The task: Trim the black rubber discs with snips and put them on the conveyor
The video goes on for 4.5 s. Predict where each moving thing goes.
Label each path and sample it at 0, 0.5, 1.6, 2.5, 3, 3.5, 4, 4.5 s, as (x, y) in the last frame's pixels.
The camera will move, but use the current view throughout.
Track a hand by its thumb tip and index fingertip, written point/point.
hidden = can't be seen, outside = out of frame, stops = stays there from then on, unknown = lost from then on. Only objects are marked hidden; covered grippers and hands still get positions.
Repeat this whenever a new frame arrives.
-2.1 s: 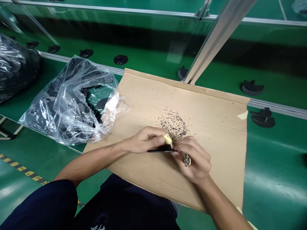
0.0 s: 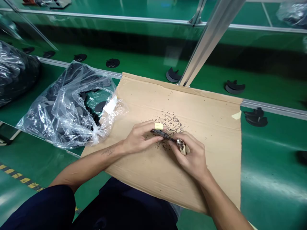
snips with yellow handles: (181, 146) (190, 142) (175, 145) (177, 137) (186, 144) (186, 145) (172, 146) (184, 144)
black rubber disc assembly: (164, 135) (163, 135) (166, 145) (161, 136) (161, 132) (155, 106) (145, 71) (141, 70)
curved black rubber piece: (173, 76) (173, 76) (173, 76) (173, 76) (173, 76) (173, 76) (173, 76) (186, 73)
left hand: (162, 136)/(167, 128) (160, 134)/(165, 132) (163, 144)/(173, 144) (158, 141)/(173, 133) (170, 131)/(172, 131) (164, 104)/(160, 106) (158, 65)/(155, 62) (170, 72)/(165, 64)
right hand: (170, 141)/(169, 138) (176, 136)/(176, 136) (179, 141)/(170, 139) (183, 136)/(177, 130) (176, 137)/(175, 136) (179, 139)/(177, 136) (173, 146)/(169, 141) (178, 140)/(181, 125)

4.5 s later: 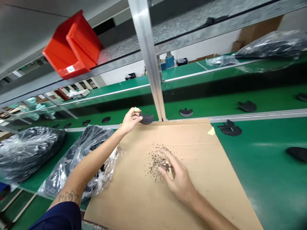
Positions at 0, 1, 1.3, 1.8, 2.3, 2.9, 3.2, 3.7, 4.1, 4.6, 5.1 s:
snips with yellow handles: (167, 169) (170, 167) (172, 167) (167, 172) (164, 176) (165, 179) (163, 180) (163, 181) (165, 177) (163, 182) (163, 177)
black rubber disc assembly: (131, 118) (121, 120) stops
curved black rubber piece: (146, 119) (157, 161) (158, 162) (155, 172) (152, 175) (152, 170) (151, 171) (150, 173) (149, 171) (148, 185) (146, 172)
small black oval disc: hidden (107, 148) (115, 151) (148, 164) (148, 166) (145, 167) (144, 168) (143, 171) (143, 169) (137, 185) (143, 170)
left hand: (145, 117)/(141, 113) (103, 151)/(105, 145) (111, 149)/(114, 149) (150, 163)/(149, 157) (149, 164)/(150, 161) (148, 171)/(155, 164) (148, 172)/(155, 167) (150, 175)/(152, 169) (149, 174)/(155, 165) (144, 178)/(151, 179) (149, 174)/(153, 165)
right hand: (162, 165)/(160, 152) (158, 161)/(162, 165) (159, 161)/(164, 166) (155, 168)/(162, 174) (152, 173)/(159, 180) (156, 172)/(154, 174) (156, 174)/(152, 174) (156, 175)/(151, 176) (156, 172)/(151, 169) (154, 179)/(151, 180) (156, 172)/(153, 171)

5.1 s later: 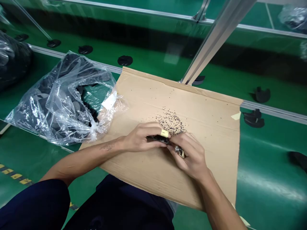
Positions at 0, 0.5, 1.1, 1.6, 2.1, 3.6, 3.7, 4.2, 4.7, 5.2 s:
snips with yellow handles: (179, 151) (176, 143) (174, 141) (177, 137) (177, 139) (175, 143) (174, 143) (176, 146) (177, 139) (184, 135)
curved black rubber piece: (158, 139) (162, 141) (161, 139) (160, 137) (161, 137) (165, 141) (165, 142) (166, 146) (164, 140) (162, 134)
small black oval disc: (156, 137) hidden hidden hidden hidden hidden hidden hidden hidden (164, 130)
left hand: (167, 146)/(171, 137) (167, 147)/(170, 139) (167, 144)/(173, 135) (167, 141)/(171, 133) (167, 142)/(171, 133) (165, 141)/(169, 137) (165, 141)/(168, 139) (165, 144)/(171, 144) (165, 143)/(173, 138) (167, 135)/(166, 131)
right hand: (171, 143)/(169, 142) (172, 138)/(168, 136) (176, 138)/(170, 135) (177, 136)/(174, 131) (175, 136)/(172, 131) (175, 138)/(169, 135) (175, 138)/(169, 136) (177, 140)/(168, 137) (180, 138)/(174, 132) (180, 134)/(177, 130)

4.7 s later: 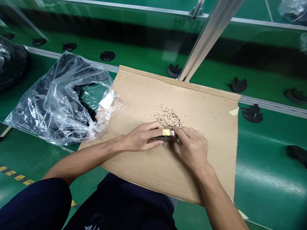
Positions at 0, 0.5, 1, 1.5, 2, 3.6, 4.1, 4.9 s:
snips with yellow handles: (175, 136) (181, 132) (185, 141) (179, 137) (186, 142) (195, 134) (190, 134) (191, 133)
curved black rubber piece: (162, 138) (160, 132) (163, 132) (154, 66) (135, 63) stops
curved black rubber piece: (174, 71) (174, 71) (174, 71) (174, 71) (173, 70) (174, 130) (166, 131) (166, 132)
small black oval disc: hidden hidden hidden hidden hidden hidden (131, 105) (161, 114)
left hand: (162, 140)/(171, 135) (164, 133)/(164, 128) (160, 125)/(167, 130) (152, 62)/(155, 64) (165, 69)/(164, 63) unknown
right hand: (178, 135)/(172, 129) (178, 130)/(175, 128) (177, 134)/(176, 134) (176, 133)/(177, 125) (180, 137)/(183, 122) (180, 128)/(183, 131) (175, 131)/(180, 134) (175, 132)/(178, 134)

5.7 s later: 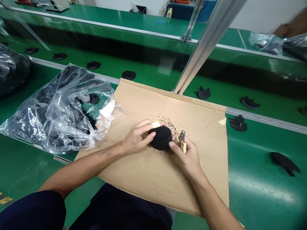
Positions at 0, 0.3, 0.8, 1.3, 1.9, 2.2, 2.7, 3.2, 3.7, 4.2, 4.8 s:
snips with yellow handles: (183, 141) (183, 142) (179, 146) (176, 154) (176, 153) (182, 147) (171, 145) (170, 146) (174, 141) (176, 147) (173, 143)
small black oval disc: (161, 132) (161, 133) (160, 138) (153, 139) (153, 139) hidden hidden hidden hidden hidden hidden
left hand: (156, 132)/(164, 123) (158, 134)/(165, 124) (160, 140)/(164, 126) (162, 144)/(167, 138) (162, 147)/(167, 137) (160, 143)/(162, 134) (162, 149)/(162, 141) (161, 148)/(166, 139) (161, 144)/(165, 135) (159, 138)/(159, 132) (158, 140)/(165, 138)
right hand: (169, 140)/(172, 142) (168, 139)/(172, 142) (168, 140)/(172, 146) (167, 146)/(165, 146) (167, 146)/(165, 146) (173, 141)/(170, 140) (168, 142)/(165, 139) (172, 143)/(167, 141) (174, 140)/(171, 136) (169, 142)/(166, 141) (174, 140)/(168, 136)

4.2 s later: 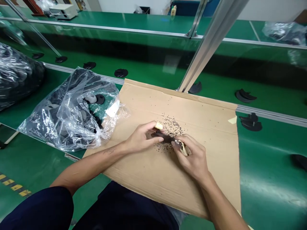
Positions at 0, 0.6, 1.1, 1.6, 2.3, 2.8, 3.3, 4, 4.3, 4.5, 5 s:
snips with yellow handles: (181, 147) (178, 143) (176, 144) (175, 145) (180, 141) (178, 138) (181, 137) (175, 142) (179, 141) (184, 143) (185, 145)
curved black rubber piece: (164, 137) (165, 142) (165, 144) (166, 144) (164, 140) (156, 129) (157, 98) (152, 78) stops
curved black rubber piece: (195, 88) (195, 88) (195, 88) (195, 88) (195, 88) (195, 88) (195, 88) (195, 88) (207, 73) (226, 67) (180, 153)
small black oval disc: hidden hidden hidden hidden (165, 136) (161, 126) (154, 98) hidden hidden hidden hidden
left hand: (164, 137)/(163, 132) (162, 139)/(169, 137) (162, 141)/(170, 138) (164, 146)/(172, 139) (164, 143)/(170, 132) (158, 128)/(161, 126) (155, 78)/(157, 96) (179, 81)/(176, 79) (182, 78)/(179, 78) (172, 84)/(168, 83) (123, 108)/(121, 110)
right hand: (174, 142)/(171, 141) (179, 140)/(172, 136) (179, 139)/(172, 136) (179, 140)/(174, 140) (183, 138)/(179, 132) (183, 138)/(179, 131) (184, 138)/(180, 133) (180, 142)/(177, 138) (183, 141)/(179, 136) (183, 141)/(182, 128) (177, 139)/(176, 141)

